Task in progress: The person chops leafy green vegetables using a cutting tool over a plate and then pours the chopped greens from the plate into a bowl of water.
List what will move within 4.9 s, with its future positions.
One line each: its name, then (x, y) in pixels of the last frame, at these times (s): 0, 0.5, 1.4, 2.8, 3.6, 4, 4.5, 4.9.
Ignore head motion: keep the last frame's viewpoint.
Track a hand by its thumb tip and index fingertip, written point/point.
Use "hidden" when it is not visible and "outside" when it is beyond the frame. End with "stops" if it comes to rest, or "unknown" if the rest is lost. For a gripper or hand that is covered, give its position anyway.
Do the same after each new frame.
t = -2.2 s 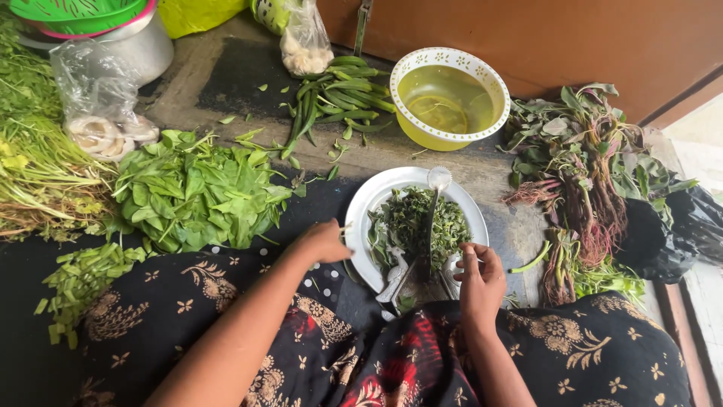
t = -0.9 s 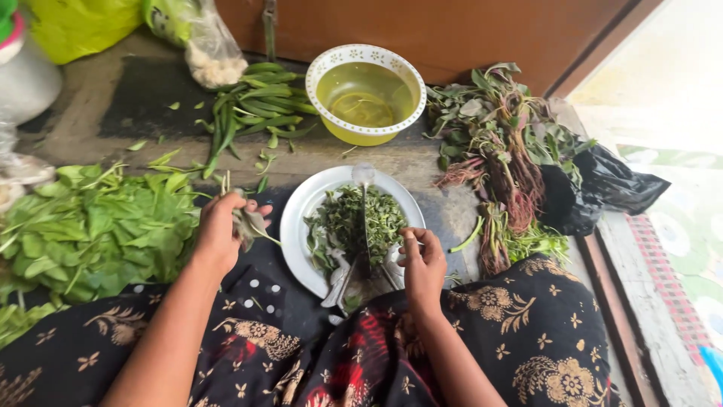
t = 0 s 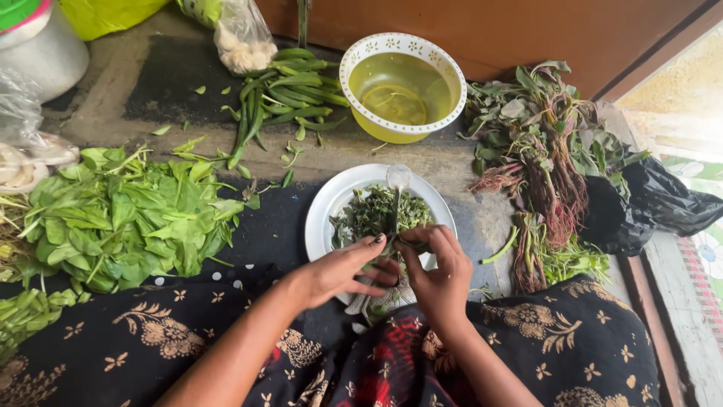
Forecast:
small handful of leafy stems: (382, 258) (384, 246) (390, 256) (395, 237) (387, 245) stops
left hand: (383, 233)/(395, 250) (373, 218)/(413, 248) (381, 222)/(395, 232) (399, 239)/(402, 231) (393, 248)/(394, 242) (399, 247)/(402, 235) (390, 242)/(395, 234) (398, 248)/(400, 238)
right hand: (402, 246)/(408, 236) (376, 274)/(380, 249) (386, 268)/(389, 229) (415, 246)/(410, 234) (406, 249)/(406, 239) (404, 249)/(404, 239) (402, 251)/(405, 242) (411, 246)/(412, 238)

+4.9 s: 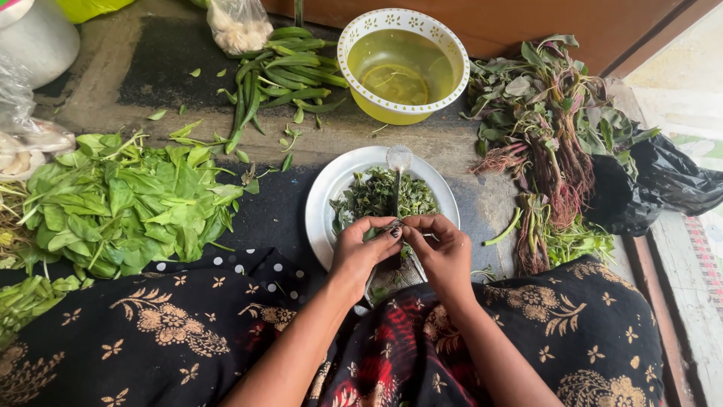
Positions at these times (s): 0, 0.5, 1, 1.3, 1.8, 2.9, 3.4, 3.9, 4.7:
small handful of leafy stems: (387, 231) (386, 232) (384, 220) (385, 216) (375, 206) (391, 228) (384, 221) (383, 227) (385, 217)
left hand: (394, 234)/(396, 224) (394, 230)/(394, 222) (387, 221)/(388, 212) (386, 219)/(387, 209) (377, 208)/(377, 199) (394, 224)/(399, 224) (391, 221)/(394, 215) (389, 224)/(389, 225) (385, 215)/(382, 215)
right hand: (407, 231)/(407, 223) (405, 232)/(404, 225) (399, 221)/(401, 216) (399, 219)/(402, 214) (398, 213)/(402, 213) (396, 237)/(401, 222) (395, 235)/(396, 212) (395, 232)/(398, 221) (395, 221)/(400, 214)

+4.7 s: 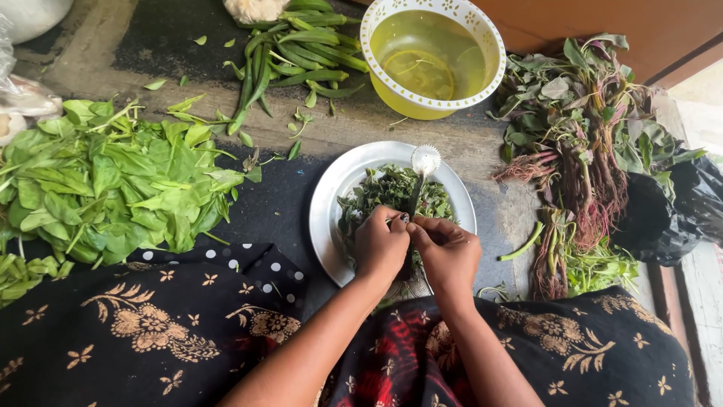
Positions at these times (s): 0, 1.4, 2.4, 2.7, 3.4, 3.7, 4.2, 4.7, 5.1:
small handful of leafy stems: (401, 220) (404, 225) (397, 218) (411, 226) (405, 232) (407, 228) (406, 220) (402, 218) (403, 235)
left hand: (401, 218)/(397, 218) (403, 227)/(401, 227) (405, 215)/(403, 213) (413, 223)/(412, 230) (404, 234)/(403, 234) (405, 228)/(401, 229) (403, 220)/(399, 217) (405, 218)/(404, 218) (407, 234)/(401, 235)
right hand: (412, 227)/(418, 220) (415, 235)/(416, 223) (426, 230)/(430, 209) (417, 239)/(420, 221) (414, 238)/(418, 228) (415, 231)/(420, 223) (415, 226)/(421, 219) (416, 225)/(428, 204) (416, 244)/(417, 235)

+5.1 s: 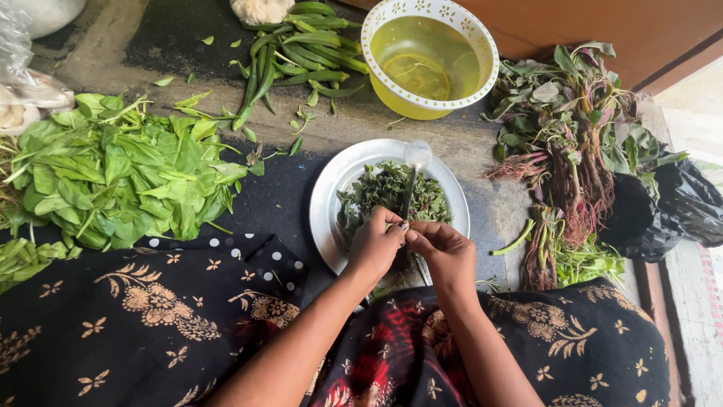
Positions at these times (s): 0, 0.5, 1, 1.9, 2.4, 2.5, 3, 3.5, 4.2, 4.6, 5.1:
small handful of leafy stems: (400, 226) (402, 208) (405, 211) (401, 221) (397, 209) (393, 207) (402, 221) (406, 213) (389, 199) (407, 212) (405, 218)
left hand: (404, 225)/(398, 226) (400, 205)/(394, 204) (407, 212)/(408, 216) (400, 222)/(400, 219) (393, 210)/(392, 207) (393, 210)/(395, 208) (400, 220)/(397, 219) (404, 209)/(398, 206) (389, 199)/(387, 200) (406, 214)/(405, 213) (402, 218)/(401, 219)
right hand: (412, 234)/(413, 226) (411, 217)/(413, 211) (412, 222)/(413, 204) (413, 223)/(417, 216) (406, 215)/(414, 202) (403, 215)/(414, 196) (413, 228)/(414, 216) (413, 217)/(416, 212) (426, 201)/(423, 190) (410, 219)/(409, 207) (411, 224)/(414, 218)

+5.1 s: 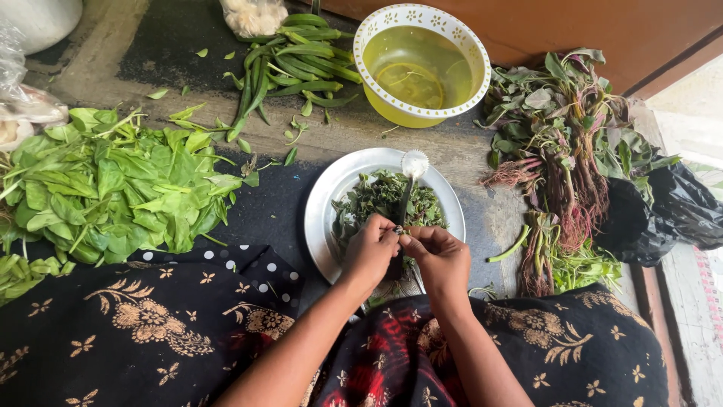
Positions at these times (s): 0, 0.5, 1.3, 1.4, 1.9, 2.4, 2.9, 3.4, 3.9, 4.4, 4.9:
small handful of leafy stems: (399, 231) (401, 224) (398, 235) (397, 232) (398, 222) (402, 228) (393, 229) (388, 221) hidden hidden hidden
left hand: (395, 231)/(395, 232) (392, 221)/(390, 220) (393, 236)/(394, 238) (389, 234)/(389, 235) (389, 218)/(388, 216) (396, 226)/(394, 228) (390, 231)/(388, 226) (377, 215)/(380, 209) (333, 195)/(333, 191) (293, 205)/(292, 205) (350, 235)/(354, 228)
right hand: (404, 237)/(408, 231) (404, 227)/(408, 222) (402, 240)/(403, 232) (403, 239)/(404, 231) (401, 228)/(404, 223) (405, 236)/(406, 230) (402, 233)/(406, 232) (398, 228)/(406, 228) (425, 214)/(441, 212) (441, 178)/(421, 195) (456, 220)/(449, 214)

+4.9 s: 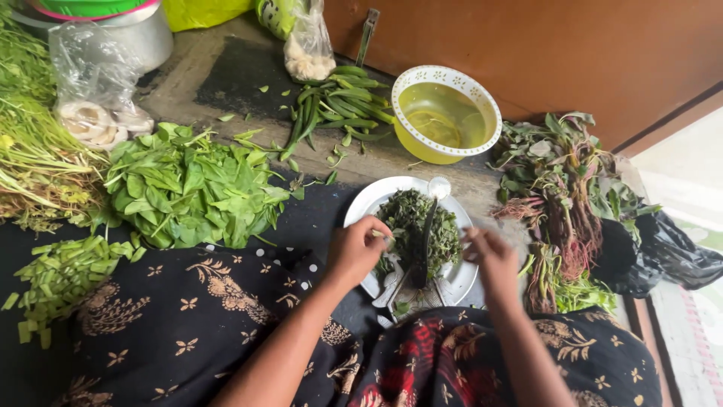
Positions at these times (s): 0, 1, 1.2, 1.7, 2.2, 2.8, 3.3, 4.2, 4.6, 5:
large bunch of red-rooted amaranth greens: (574, 192) (574, 192) (573, 185) (560, 193) (626, 185) outside (643, 223) (574, 218) (566, 233) (566, 233)
left hand: (383, 238)/(385, 232) (349, 242)/(345, 232) (333, 249)/(333, 238) (343, 244)/(344, 233) (363, 235)/(364, 223) (363, 225)/(363, 214) (352, 244)/(324, 233) (331, 225)/(332, 218) (349, 232)/(329, 217) (353, 248)/(340, 248)
right hand: (472, 231)/(464, 228) (535, 227)/(546, 222) (544, 218)/(565, 207) (548, 218)/(563, 217) (626, 237)/(658, 224) (722, 247)/outside (636, 276)/(658, 264) (550, 262)/(569, 234) (443, 252)/(432, 238) (452, 269)/(449, 257)

